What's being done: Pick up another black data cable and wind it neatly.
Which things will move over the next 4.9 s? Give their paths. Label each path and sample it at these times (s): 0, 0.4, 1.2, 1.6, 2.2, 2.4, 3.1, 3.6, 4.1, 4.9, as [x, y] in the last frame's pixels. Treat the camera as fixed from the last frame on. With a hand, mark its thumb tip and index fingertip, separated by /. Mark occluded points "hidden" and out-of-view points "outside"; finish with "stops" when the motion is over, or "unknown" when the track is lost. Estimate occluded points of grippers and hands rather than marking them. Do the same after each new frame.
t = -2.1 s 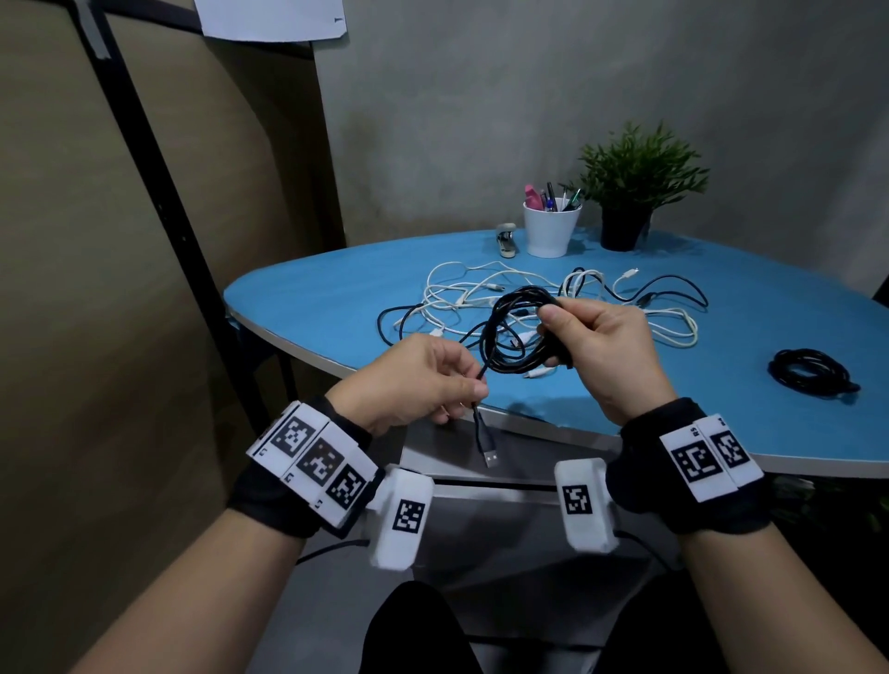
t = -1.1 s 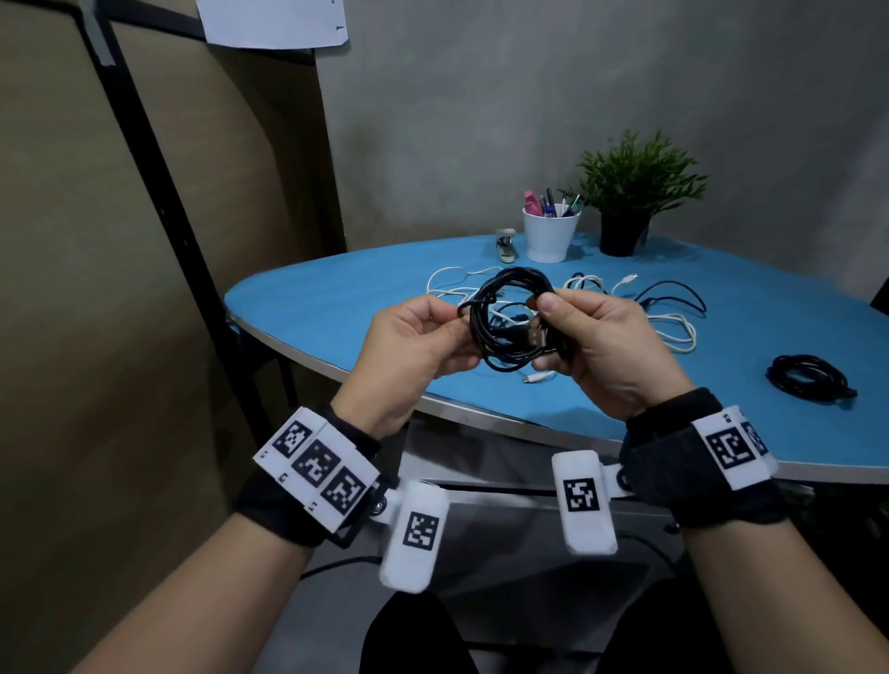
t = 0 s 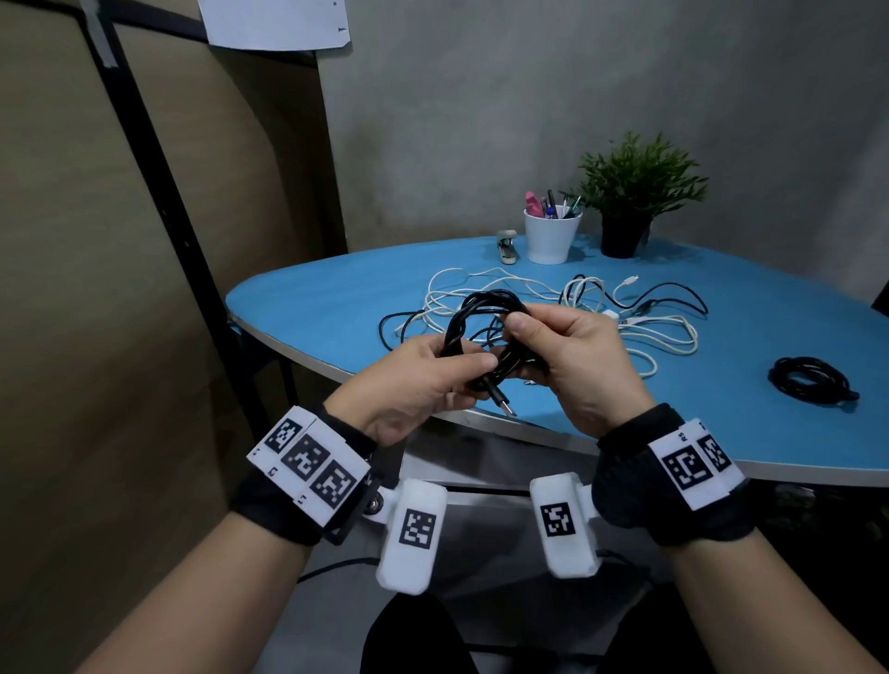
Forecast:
black USB data cable: [489, 338] [496, 334] [476, 355] [472, 361] [475, 352] [469, 351] [489, 342] [484, 339] [484, 348] [486, 351]
left hand: [494, 361]/[488, 355] [479, 334]/[486, 335] [489, 372]/[489, 373] [489, 389]/[489, 390] [481, 364]/[468, 368] [478, 361]/[465, 368] [495, 385]/[493, 347] [484, 343]/[477, 344] [510, 350]/[500, 374] [462, 317]/[493, 363]
right hand: [509, 319]/[497, 317] [517, 319]/[506, 315] [500, 342]/[489, 340] [493, 369]/[486, 350] [509, 367]/[479, 330] [496, 354]/[480, 326] [517, 347]/[489, 330] [517, 345]/[489, 326] [513, 342]/[496, 333] [509, 332]/[520, 322]

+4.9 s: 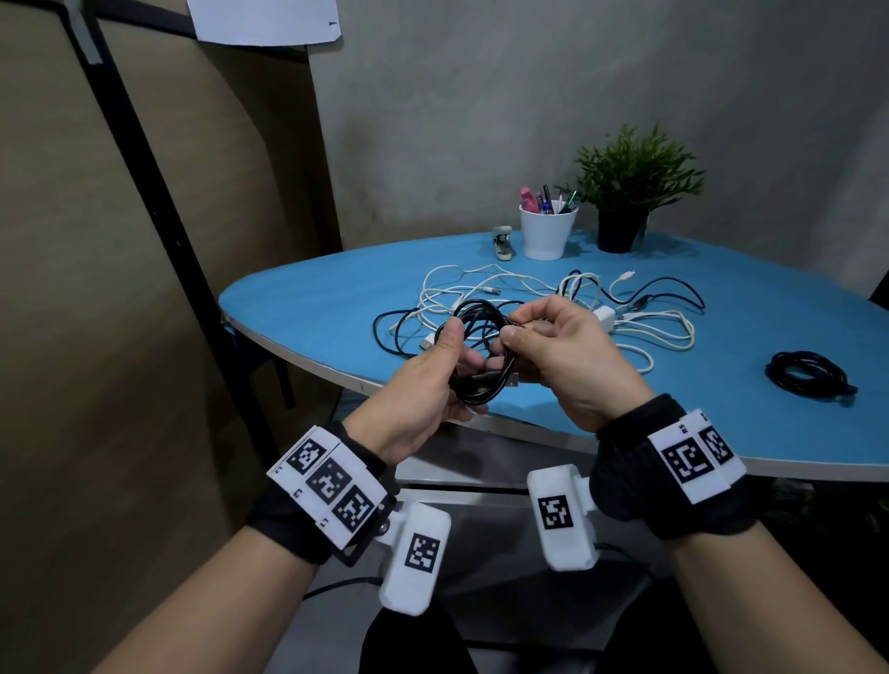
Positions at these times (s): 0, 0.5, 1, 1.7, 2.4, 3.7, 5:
black USB data cable: [479, 350] [494, 311] [491, 323] [487, 329] [486, 379] [478, 378] [465, 398]
left hand: [454, 315]/[486, 362] [495, 347]/[494, 325] [486, 341]/[493, 354] [487, 359]/[485, 361] [481, 332]/[464, 371] [465, 336]/[467, 377] [478, 335]/[461, 365]
right hand: [502, 330]/[513, 320] [526, 305]/[528, 294] [520, 314]/[525, 305] [520, 319]/[521, 303] [533, 314]/[516, 310] [475, 384]/[501, 356] [477, 382]/[474, 388]

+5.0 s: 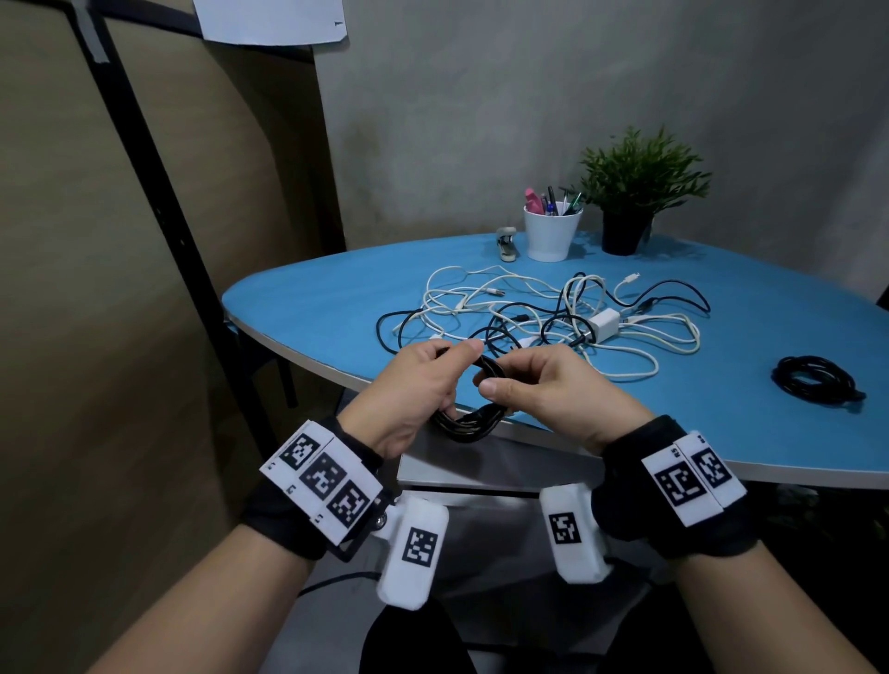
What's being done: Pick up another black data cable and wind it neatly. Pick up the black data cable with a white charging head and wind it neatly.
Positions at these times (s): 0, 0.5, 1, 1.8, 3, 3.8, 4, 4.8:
black USB data cable: [469, 400] [491, 329] [492, 318] [503, 320] [771, 337] [762, 361] [781, 350] [781, 350]
black cable with white charging head: [511, 322] [511, 322] [511, 322] [511, 322] [593, 323] [659, 204] [650, 197] [605, 226]
left hand: [482, 337]/[465, 367] [478, 337]/[473, 326] [493, 332]/[502, 331] [516, 365]/[480, 342] [589, 326]/[567, 338] [647, 85]/[663, 96] [661, 52]/[678, 67] [590, 156]/[610, 113]
right hand: [481, 385]/[478, 390] [520, 333]/[507, 337] [521, 323]/[505, 327] [527, 323]/[514, 327] [764, 348]/[759, 349] [758, 355]/[771, 364] [710, 292]/[714, 299] [573, 246]/[566, 250]

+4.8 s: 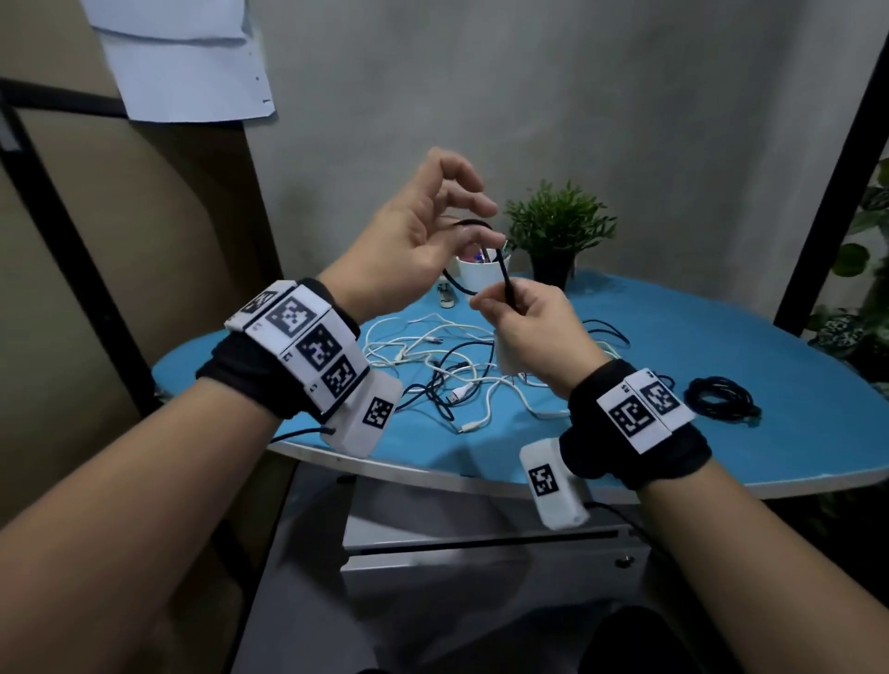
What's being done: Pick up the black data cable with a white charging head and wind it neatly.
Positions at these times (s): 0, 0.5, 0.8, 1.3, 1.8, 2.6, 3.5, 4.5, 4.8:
black cable with white charging head: [497, 285] [500, 314] [536, 354] [513, 350] [571, 362] [510, 356] [576, 339] [547, 337] [547, 341]
left hand: [472, 227]/[477, 193] [402, 350]/[421, 356] [468, 467]/[467, 472] [459, 279]/[460, 278] [504, 394]/[514, 404] [476, 326]/[479, 323] [429, 371]/[428, 372] [408, 272]/[415, 272] [419, 261]/[420, 263]
right hand: [479, 301]/[472, 306] [545, 256]/[532, 277] [587, 253]/[570, 259] [522, 341]/[509, 372] [590, 298]/[583, 336] [510, 356]/[520, 396] [623, 281]/[609, 319] [570, 309]/[561, 349] [563, 313]/[553, 354]

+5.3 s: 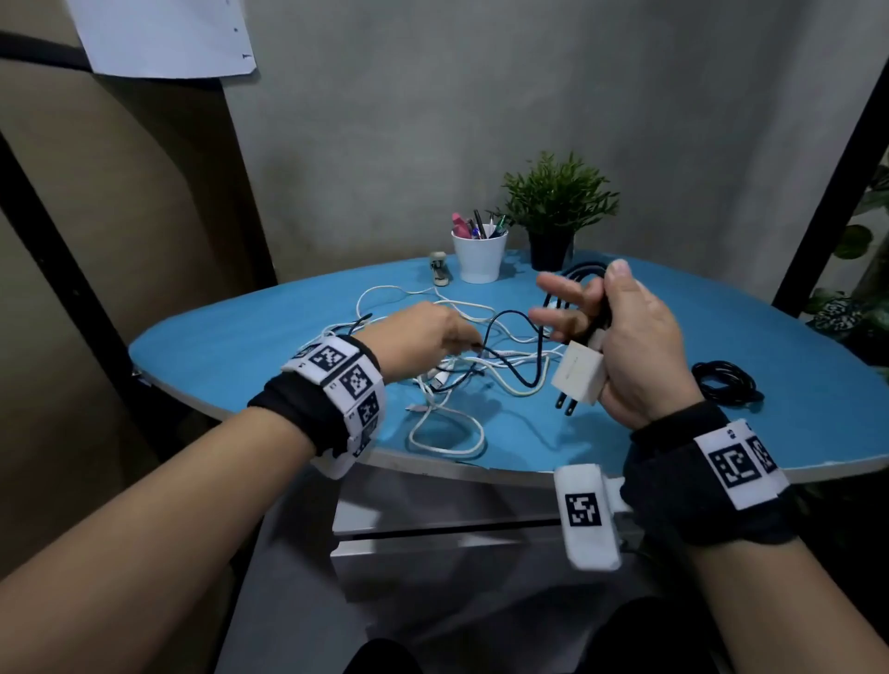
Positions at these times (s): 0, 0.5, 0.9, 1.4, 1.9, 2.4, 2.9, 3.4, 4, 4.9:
black cable with white charging head: [567, 331] [570, 347] [545, 325] [581, 342] [580, 344] [541, 336] [590, 311] [607, 314] [567, 321] [572, 332]
tangle of white cables: [451, 361] [451, 361] [451, 361] [451, 361] [451, 361] [451, 361] [460, 359] [458, 339] [455, 332] [466, 356]
left hand: [459, 344]/[479, 345] [481, 362]/[475, 366] [495, 268]/[506, 260] [473, 345]/[474, 354] [470, 377]/[501, 387] [502, 304]/[512, 268] [448, 359]/[453, 329] [407, 289]/[387, 267] [413, 283]/[423, 280] [396, 327]/[389, 335]
right hand: [612, 261]/[591, 298] [617, 272]/[597, 305] [553, 303]/[541, 340] [602, 279]/[603, 326] [621, 268]/[602, 287] [525, 316]/[538, 352] [636, 253]/[624, 285] [641, 262]/[629, 294] [580, 314]/[580, 346] [593, 302]/[580, 331]

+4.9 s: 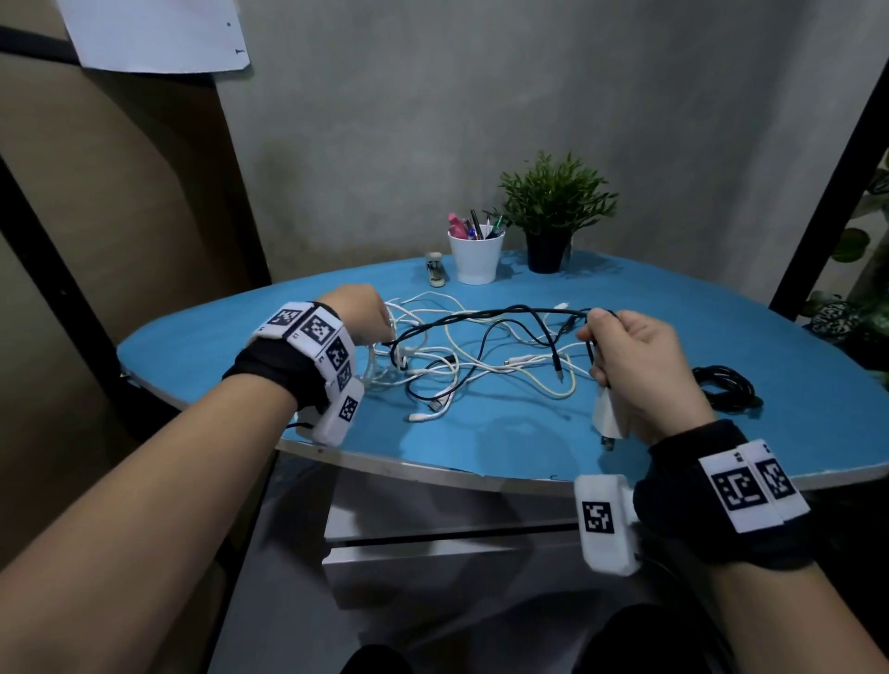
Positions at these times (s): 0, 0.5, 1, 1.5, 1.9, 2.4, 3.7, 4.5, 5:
black cable with white charging head: [569, 336] [571, 349] [558, 344] [570, 340] [545, 350] [569, 339] [577, 355] [513, 345] [522, 347]
left hand: [390, 330]/[383, 338] [500, 314]/[511, 307] [476, 293]/[478, 308] [465, 326]/[470, 311] [440, 284]/[443, 285] [447, 324]/[451, 308] [499, 408]/[511, 391] [468, 308]/[472, 303] [474, 369]/[476, 368]
right hand: [591, 306]/[578, 336] [581, 306]/[576, 339] [559, 318]/[557, 350] [583, 309]/[574, 341] [549, 332]/[550, 364] [582, 311]/[574, 342] [612, 283]/[597, 307] [519, 300]/[513, 309] [515, 307]/[514, 314]

